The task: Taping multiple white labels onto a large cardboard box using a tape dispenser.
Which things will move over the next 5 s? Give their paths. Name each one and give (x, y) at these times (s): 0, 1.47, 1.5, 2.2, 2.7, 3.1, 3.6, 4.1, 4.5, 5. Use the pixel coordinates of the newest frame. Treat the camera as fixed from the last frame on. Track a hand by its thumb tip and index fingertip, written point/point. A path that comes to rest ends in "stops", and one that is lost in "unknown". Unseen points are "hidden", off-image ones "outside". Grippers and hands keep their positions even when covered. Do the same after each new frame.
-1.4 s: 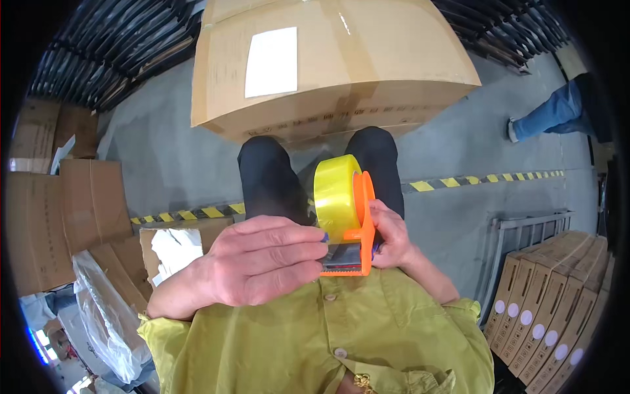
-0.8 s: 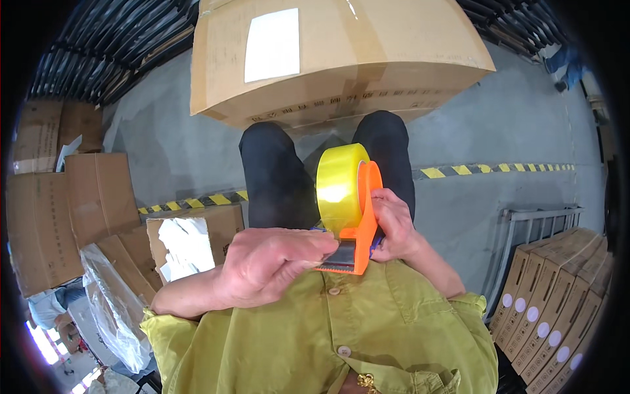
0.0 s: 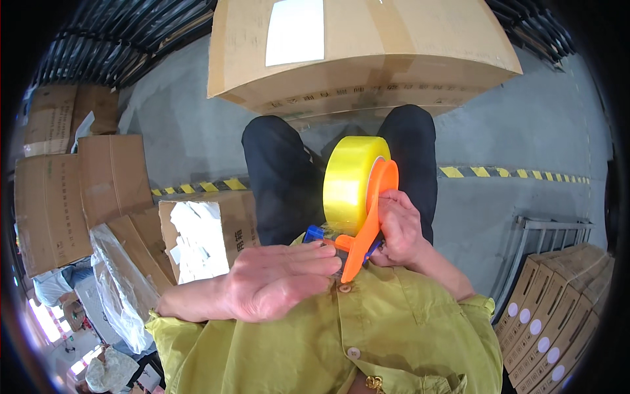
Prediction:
orange and blue tape dispenser: (356, 207) (350, 200) (350, 197) (365, 188) (379, 185) (395, 194) (427, 197) (401, 204) (380, 185) (375, 141)
white rectangular label: (295, 31) (295, 31) (295, 31) (295, 31) (295, 31) (302, 27) (331, 28) stops
strip of clear tape: hidden (308, 164) (308, 161) (330, 144) (342, 143) (368, 150) (372, 148) (378, 145) (341, 94) (341, 30)
left hand: (320, 284)/(315, 281) (289, 147)/(291, 141) (292, 146)/(295, 141) (319, 127)/(326, 123) (321, 146)/(328, 121) (297, 77)/(295, 37) (380, 104)/(351, 71) (381, 123)/(374, 126) (336, 50)/(329, 50) (341, 1)/(335, 2)
right hand: (361, 237)/(369, 211) (359, 221)/(365, 196) (357, 216)/(364, 194) (373, 195)/(374, 189) (389, 195)/(386, 181) (404, 201)/(400, 198) (449, 213)/(434, 195) (417, 224)/(410, 209) (394, 204)/(387, 189) (387, 163)/(380, 153)

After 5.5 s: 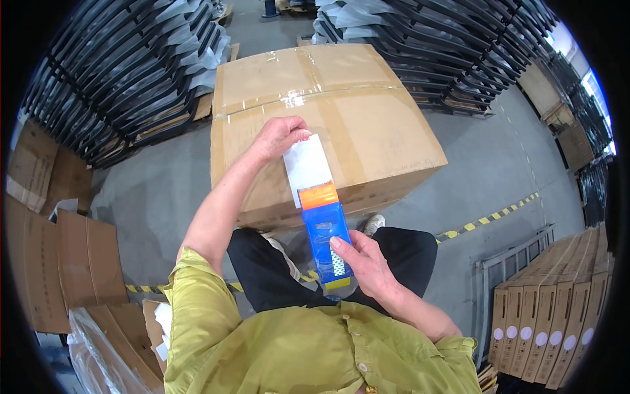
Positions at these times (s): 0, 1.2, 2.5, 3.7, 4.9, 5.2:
orange and blue tape dispenser: (327, 236) (364, 275) (396, 248) (368, 261) (356, 267) (339, 268)
strip of clear tape: (309, 160) (321, 207) (367, 242) (212, 180) (207, 205) (201, 252)
left hand: (307, 135)/(303, 134) (305, 198)/(309, 172) (363, 238)/(362, 233) (203, 181)/(200, 181) (205, 205)/(204, 195) (202, 254)/(192, 238)
right hand: (335, 240)/(328, 237) (382, 283)/(366, 276) (411, 251)/(401, 249) (379, 259)/(376, 263) (368, 265)/(367, 267) (348, 265)/(348, 266)

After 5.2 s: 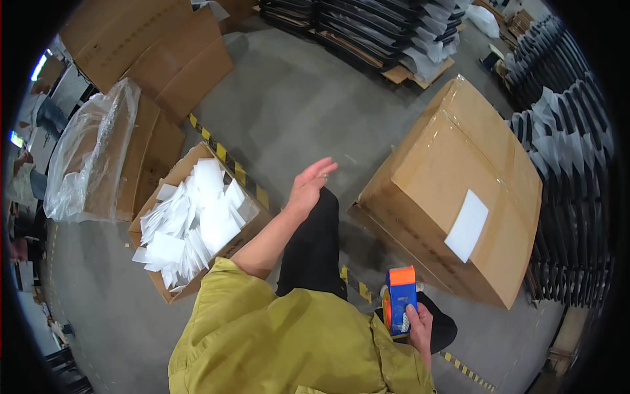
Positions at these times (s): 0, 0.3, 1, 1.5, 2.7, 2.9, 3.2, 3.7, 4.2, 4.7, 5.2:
orange and blue tape dispenser: (400, 300) (395, 304) (381, 295) (369, 289) (345, 231) (347, 234) (342, 234) (353, 247) (405, 289) (438, 327) (440, 328)
strip of clear tape: (324, 176) (333, 192) hidden hidden hidden hidden hidden hidden hidden hidden hidden
left hand: (324, 179)/(330, 158) (337, 196)/(336, 179) (294, 274)/(306, 259) (230, 214)/(244, 230) (87, 173)/(77, 173) (92, 179)/(89, 180) (92, 182)/(88, 188) (75, 175)/(78, 183) (358, 172)/(353, 158) (428, 213)/(430, 169) (440, 267)/(464, 248)
right hand: (410, 306)/(404, 305) (403, 312)/(397, 310) (395, 304)/(387, 304) (382, 295)/(375, 295) (355, 239)/(363, 246) (358, 242)/(368, 249) (350, 239)/(361, 248) (358, 250)/(363, 254) (410, 301)/(404, 296) (446, 342)/(439, 333) (446, 347)/(441, 333)

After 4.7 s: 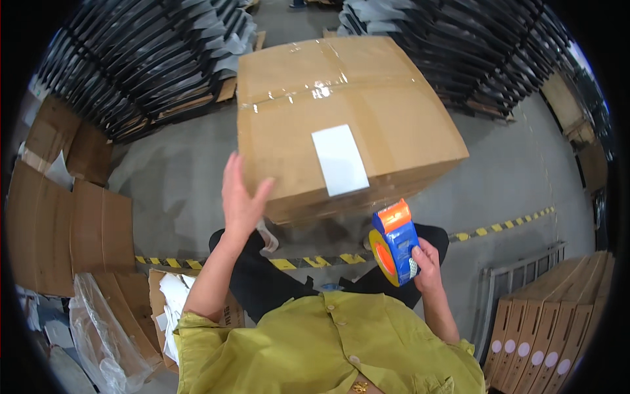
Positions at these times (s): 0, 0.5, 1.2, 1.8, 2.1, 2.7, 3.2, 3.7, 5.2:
orange and blue tape dispenser: (395, 242) (390, 244) (368, 253) (357, 230) (354, 225) (358, 233) (359, 250) (371, 266) (465, 137)
white rectangular label: (340, 160) (325, 161) (325, 161) (325, 161) (326, 164) (322, 172) (323, 175) (397, 259) (257, 80)
left hand: (272, 181)/(240, 153) (335, 201)/(334, 168) (340, 190)/(336, 191) (324, 136)/(320, 135) (322, 138)/(318, 137) (270, 187)/(278, 194) (337, 195)/(337, 194) (365, 257)/(375, 250) (246, 79)/(245, 70)
right hand: (414, 248)/(403, 244) (411, 254)/(398, 246) (383, 269)/(378, 258) (369, 236)/(368, 235) (365, 228)/(365, 231) (371, 237)/(366, 237) (373, 261)/(370, 255) (386, 248)/(373, 255) (470, 146)/(470, 158)

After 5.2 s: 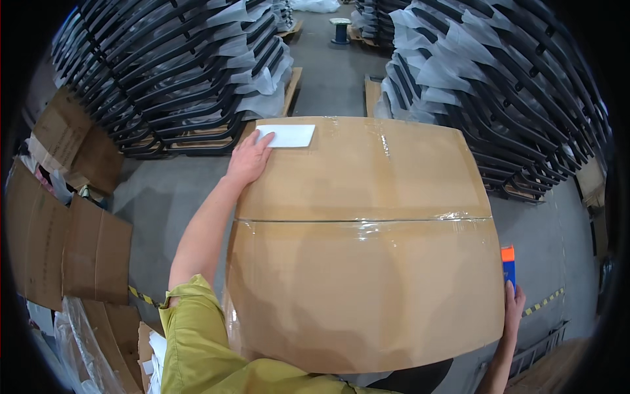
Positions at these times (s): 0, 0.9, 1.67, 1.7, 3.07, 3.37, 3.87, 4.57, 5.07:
orange and blue tape dispenser: (508, 268) (495, 310) (504, 302) (505, 298) (550, 338) (516, 350) (482, 340) (459, 352) (441, 335)
white rectangular label: (285, 136) (272, 179) stops
open cardboard box of white labels: (153, 357) (153, 357) (153, 357) (153, 357) (203, 380) stops
left hand: (269, 149)/(271, 134) (228, 189)/(226, 174) (241, 341)/(242, 321) (243, 342)/(243, 323) (246, 382)/(244, 382) (265, 367)/(271, 360) (265, 349)/(270, 344) (296, 310)/(301, 308) (268, 374)/(272, 373)
right hand: (510, 283)/(504, 291) (499, 316)/(492, 321) (504, 310)/(496, 312) (504, 309)/(497, 309) (559, 365)/(563, 343) (534, 381)/(532, 357) (513, 362)/(504, 340) (460, 376)/(476, 356) (444, 360)/(462, 339)

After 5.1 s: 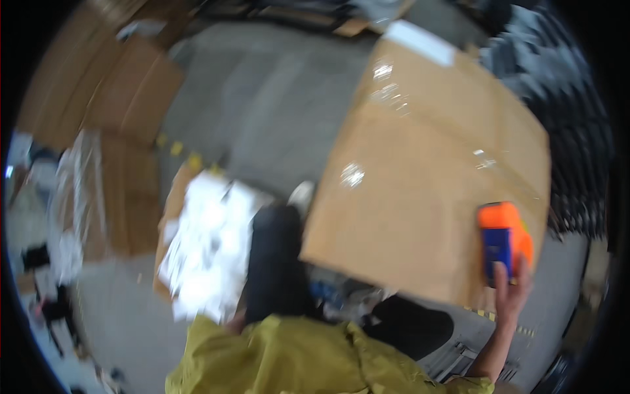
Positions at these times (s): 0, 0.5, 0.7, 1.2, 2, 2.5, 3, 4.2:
orange and blue tape dispenser: (503, 242) (504, 322) (480, 344) (422, 351) (399, 354) (418, 363) (414, 358) (421, 365)
white rectangular label: hidden hidden hidden (420, 229) (429, 256) (417, 235) (409, 248) (409, 248)
left hand: (291, 252)/(294, 253) (211, 253)/(215, 246) (217, 260)/(218, 253) (408, 203)/(406, 177) (434, 312)/(419, 303) (411, 278)/(446, 240) (417, 353)/(446, 327) (418, 354)/(426, 345)
right hand: (500, 269)/(517, 255) (506, 354)/(513, 334) (483, 368)/(490, 348) (431, 380)/(434, 349) (401, 378)/(414, 353) (436, 390)/(433, 355) (428, 357)/(426, 349) (428, 387)/(428, 353)

